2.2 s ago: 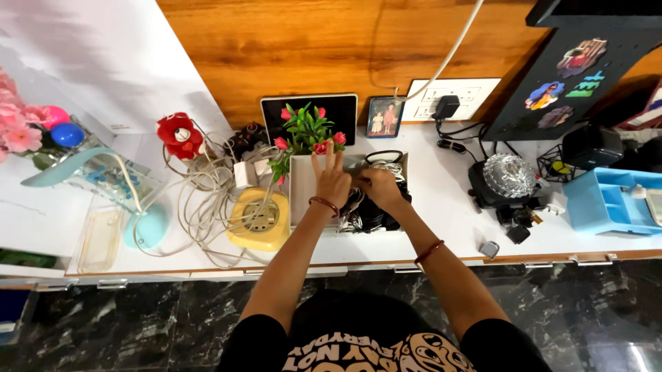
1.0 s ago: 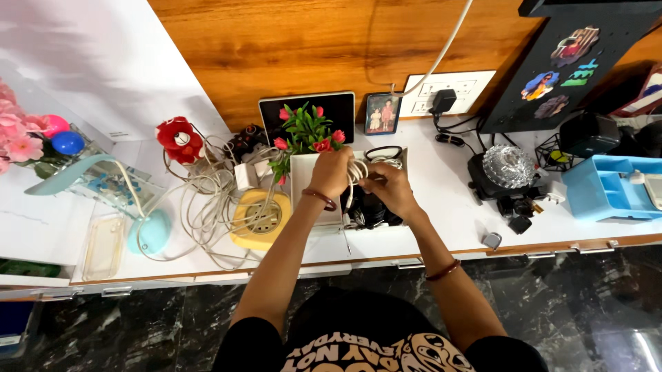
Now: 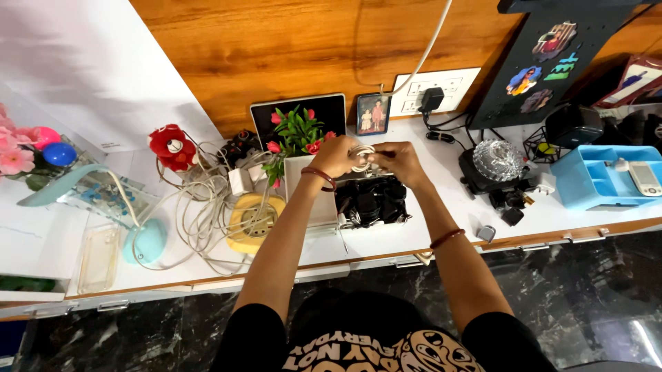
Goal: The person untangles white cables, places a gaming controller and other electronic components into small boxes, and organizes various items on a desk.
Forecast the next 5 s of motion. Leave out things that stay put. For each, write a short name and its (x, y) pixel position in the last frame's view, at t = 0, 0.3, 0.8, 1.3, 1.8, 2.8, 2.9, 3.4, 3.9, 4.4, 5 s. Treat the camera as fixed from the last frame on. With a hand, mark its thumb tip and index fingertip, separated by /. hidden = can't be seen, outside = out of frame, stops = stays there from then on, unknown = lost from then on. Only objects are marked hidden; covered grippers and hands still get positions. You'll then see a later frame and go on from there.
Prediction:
coiled white cable: (361, 157) (354, 164) (362, 169) (361, 175) (366, 162) (389, 161) (390, 162) (383, 163) (384, 165) (384, 164) (379, 163)
left hand: (361, 162)/(359, 158) (344, 154)/(343, 153) (350, 163)/(352, 162) (349, 159)/(350, 160) (361, 161)/(358, 158) (378, 158)/(380, 152) (380, 158)/(379, 154) (374, 159)/(374, 157) (376, 156)/(373, 159) (375, 158)/(373, 158) (331, 186)/(330, 185)
right hand: (371, 158)/(369, 151) (358, 169)/(357, 158) (363, 174)/(368, 160) (367, 191)/(371, 187) (370, 168)/(373, 166) (395, 163)/(399, 163) (395, 163)/(400, 165) (394, 165)/(398, 162) (399, 168)/(401, 162) (399, 173)/(402, 164) (342, 253)/(349, 250)

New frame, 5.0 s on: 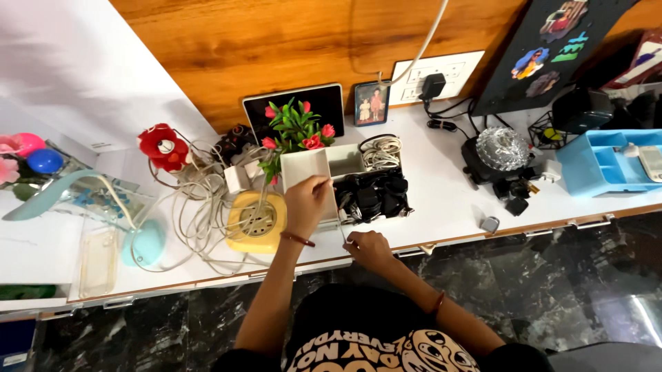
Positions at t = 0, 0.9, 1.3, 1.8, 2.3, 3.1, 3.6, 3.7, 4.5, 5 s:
thin grey stick: (344, 237) (339, 196) hidden hidden hidden hidden hidden hidden hidden hidden
left hand: (331, 182)/(329, 180) (319, 205)/(316, 202) (316, 205)/(313, 202) (309, 208)/(306, 204) (251, 219)/(241, 209) (240, 157)/(239, 154) (249, 157)/(241, 156) (250, 157)/(243, 158) (250, 162)/(250, 163) (256, 163)/(247, 157)
right hand: (344, 247)/(350, 243) (339, 208)/(343, 203) (339, 204)/(336, 201) (345, 205)/(344, 198) (358, 195)/(360, 187) (363, 203)/(366, 196) (373, 211)/(377, 204) stops

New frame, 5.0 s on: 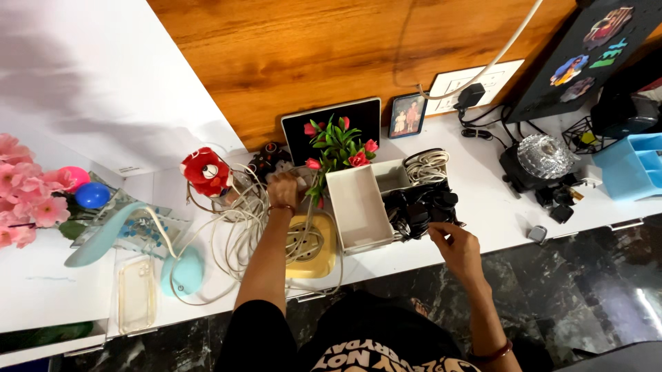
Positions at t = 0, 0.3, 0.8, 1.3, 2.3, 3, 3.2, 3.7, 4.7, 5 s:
large white charger: hidden hidden (269, 163) (338, 205) (355, 183) (341, 182) stops
small white charger: hidden (298, 173) (286, 156) (356, 174) stops
black game controller: (270, 159) (270, 159) (270, 159) (270, 159) (270, 159) (254, 166) (268, 155) (266, 146) (369, 213) (362, 212)
left hand: (295, 183)/(286, 177) (292, 180)/(284, 172) (301, 158)/(275, 154) (368, 182)/(347, 176) (373, 189)/(359, 167) (271, 141)/(266, 135) (265, 146)/(255, 145) (265, 140)/(255, 129) (354, 231)/(345, 184) (353, 227)/(325, 186)
right hand: (431, 232)/(431, 225) (431, 230)/(431, 221) (421, 226)/(423, 218) (359, 190)/(361, 164) (365, 183)/(360, 165) (393, 189)/(399, 153) (404, 196)/(411, 160) (405, 200)/(411, 168) (385, 231)/(389, 207) (383, 227)/(388, 211)

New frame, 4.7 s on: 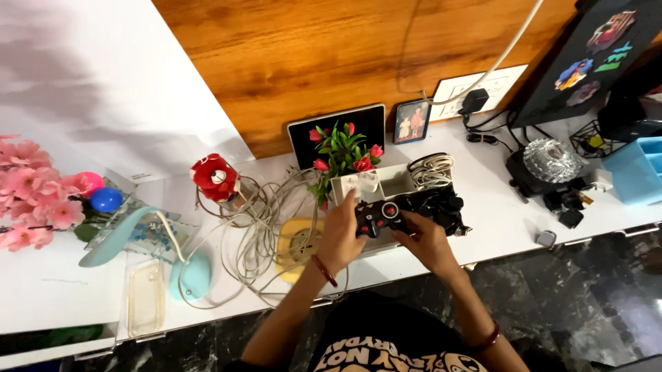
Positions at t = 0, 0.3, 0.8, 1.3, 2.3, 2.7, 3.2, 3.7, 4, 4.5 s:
black game controller: (378, 216) (371, 215) (365, 222) stops
left hand: (363, 234)/(354, 188) (362, 230)/(335, 190) (355, 199)/(329, 170) (350, 194)/(345, 166) (350, 217)/(336, 202) (432, 266)/(430, 260) (486, 301)/(484, 296) (528, 299)/(529, 293) (546, 287)/(546, 279) (531, 296)/(527, 288)
right hand: (394, 234)/(398, 210) (392, 230)/(397, 214) (395, 215)/(405, 201) (377, 190)/(372, 174) (492, 225)/(498, 217) (545, 261)/(545, 255) (558, 248)/(559, 242) (624, 242)/(626, 238) (602, 228)/(607, 222) (570, 223)/(581, 226)

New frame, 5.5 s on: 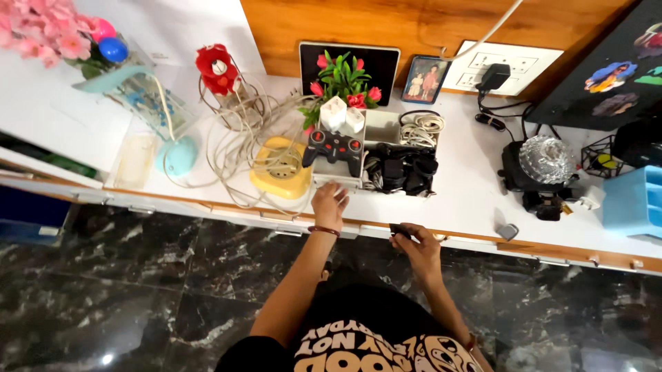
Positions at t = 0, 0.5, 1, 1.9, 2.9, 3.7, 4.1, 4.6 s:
small white organizer drawer: (335, 182) (339, 188) (341, 194) (335, 208) (483, 253) (482, 245) (486, 228) (485, 224)
flat black square gadget: (399, 230) (378, 216) (334, 197) (322, 230) (455, 269) (455, 256) (456, 244) (454, 232)
small grey square gadget: (507, 230) (507, 230) (507, 230) (507, 230) (507, 230) (485, 233) (463, 233) (458, 220)
left hand: (333, 185)/(332, 183) (335, 206)/(337, 208) (317, 212)/(333, 222) (314, 235)/(325, 239) (453, 266)/(458, 266) (451, 249)/(456, 255) (450, 239)/(452, 247) (445, 239)/(447, 236)
right hand: (401, 237)/(402, 225) (380, 223)/(379, 212) (324, 202)/(328, 190) (337, 218)/(339, 208) (535, 258)/(548, 254) (495, 237)/(498, 231) (476, 242)/(476, 230) (493, 226)/(496, 215)

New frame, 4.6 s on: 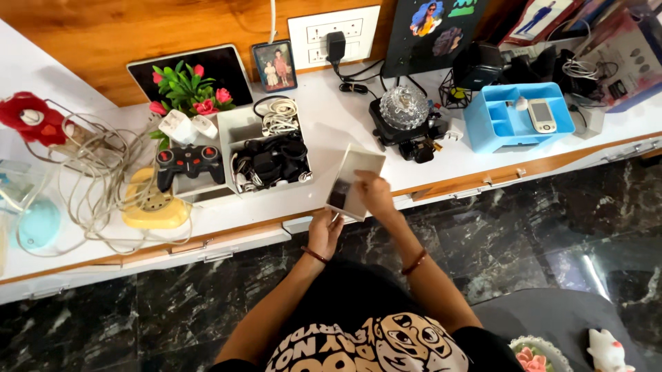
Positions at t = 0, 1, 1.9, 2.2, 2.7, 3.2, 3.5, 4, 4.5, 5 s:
small white organizer drawer: (355, 183) (356, 181) (359, 169) (360, 167) (362, 169) (362, 172) (366, 171) (366, 167) (367, 173) (361, 170)
flat black square gadget: (337, 199) (333, 181) (350, 153) (363, 153) (366, 155) stops
small grey square gadget: (341, 187) (349, 177) (362, 165) (368, 169) (369, 168) (374, 167) (374, 167) (374, 167) hidden hidden
small black adapter: (408, 151) (408, 151) (408, 151) (408, 151) (408, 151) (408, 151) (411, 155) (390, 161) (352, 158) (348, 155)
left hand: (327, 209)/(329, 206) (325, 210)/(326, 194) (344, 188)/(329, 172) (351, 190)/(337, 168) (349, 191)/(339, 166) (369, 182)/(364, 157) (373, 176)/(366, 152) (356, 174)/(347, 151) (349, 181)/(345, 159) (343, 182)/(340, 160)
right hand: (357, 183)/(357, 172) (337, 207)/(345, 208) (364, 210)/(367, 211) (362, 197)/(360, 194) (367, 189)/(370, 175) (412, 167)/(413, 159) (407, 156)/(420, 147) (389, 166)/(393, 149) (365, 168)/(349, 149) (346, 166)/(345, 153)

